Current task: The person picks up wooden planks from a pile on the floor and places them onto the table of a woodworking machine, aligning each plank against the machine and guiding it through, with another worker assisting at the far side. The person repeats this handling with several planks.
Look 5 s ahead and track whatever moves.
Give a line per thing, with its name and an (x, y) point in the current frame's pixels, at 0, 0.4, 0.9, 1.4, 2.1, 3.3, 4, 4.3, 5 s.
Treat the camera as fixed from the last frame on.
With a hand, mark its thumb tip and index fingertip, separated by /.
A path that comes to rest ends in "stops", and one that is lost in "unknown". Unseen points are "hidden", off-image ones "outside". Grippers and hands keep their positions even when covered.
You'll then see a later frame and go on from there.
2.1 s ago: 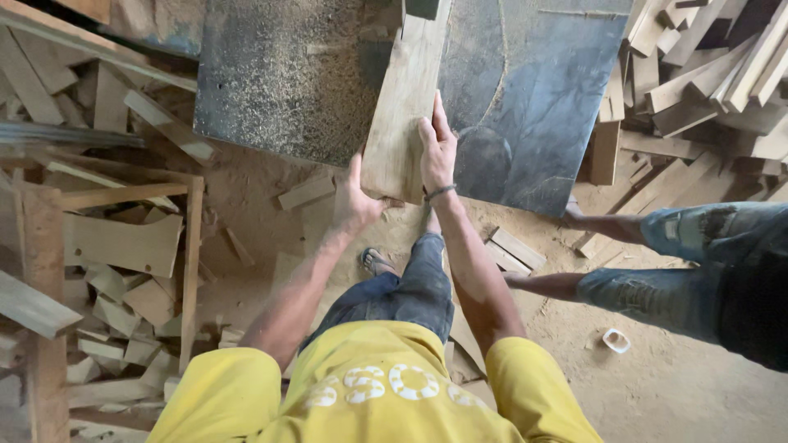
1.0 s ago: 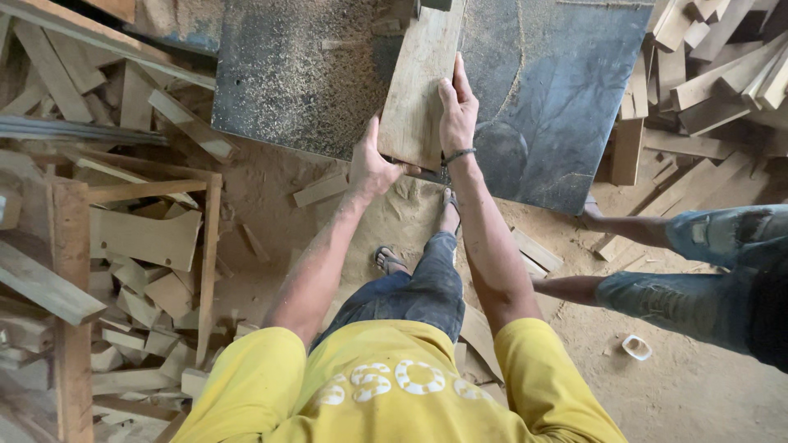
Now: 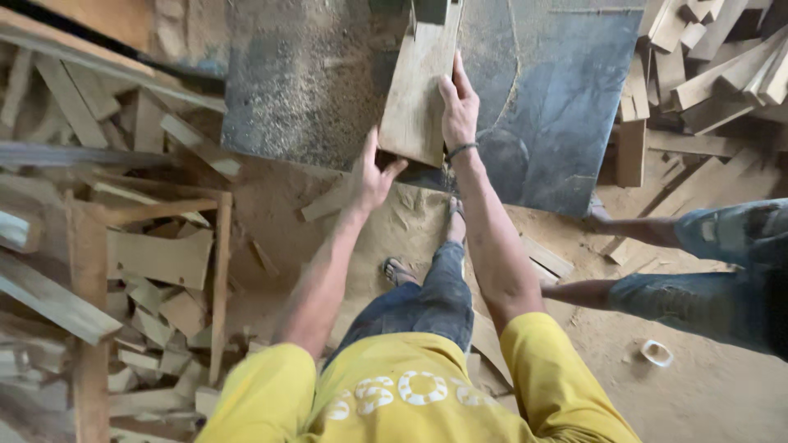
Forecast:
long pale wooden plank: (419, 81) (423, 78) (424, 73) (425, 70) (425, 60) (424, 55) (427, 45) stops
left hand: (416, 150)/(385, 105) (397, 128)/(392, 95) (406, 115)/(395, 81) (397, 124)/(390, 92) (410, 91)/(400, 58) (403, 78)/(395, 55) (409, 68)/(399, 51) (408, 62)/(399, 43) (404, 60)/(397, 51)
right hand: (441, 61)/(458, 27) (446, 48)/(466, 13) (448, 32)/outside (447, 45)/(467, 11) (450, 2)/outside outside outside outside outside

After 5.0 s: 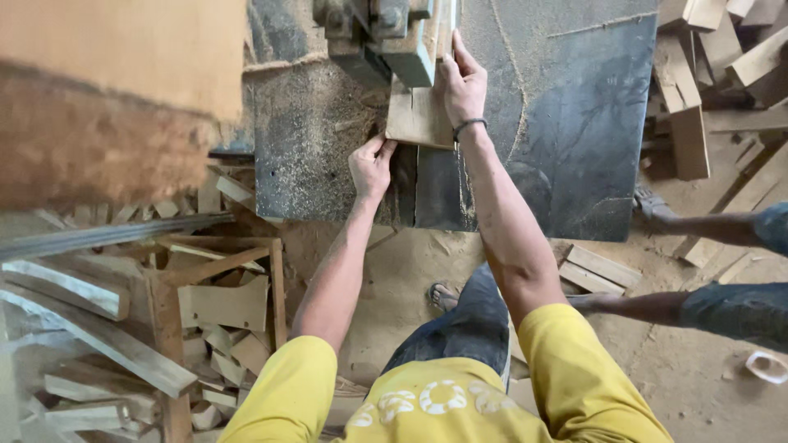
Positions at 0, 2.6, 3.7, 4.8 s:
long pale wooden plank: (422, 98) hidden (471, 142) (439, 292)
left hand: (402, 119)/(395, 110) (349, 124)/(339, 120) (438, 272)/(440, 260) (431, 391)/(425, 359)

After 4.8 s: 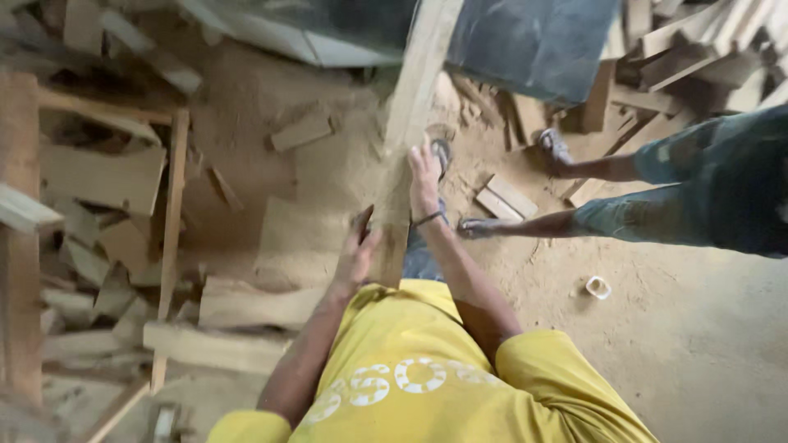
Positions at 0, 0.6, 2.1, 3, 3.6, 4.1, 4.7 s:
long pale wooden plank: (405, 135) (406, 131) (419, 99) (421, 75) (417, 68) stops
left hand: (380, 231)/(374, 208) (379, 216)/(372, 200) (400, 193)/(393, 173) (403, 165)/(394, 148) (400, 157)/(395, 142) (389, 157)/(385, 143) (395, 152)/(389, 138)
right hand: (412, 149)/(423, 130) (415, 192)/(389, 150) (442, 28)/(451, 2) outside outside (435, 32)/(443, 6) (439, 28)/(447, 2)

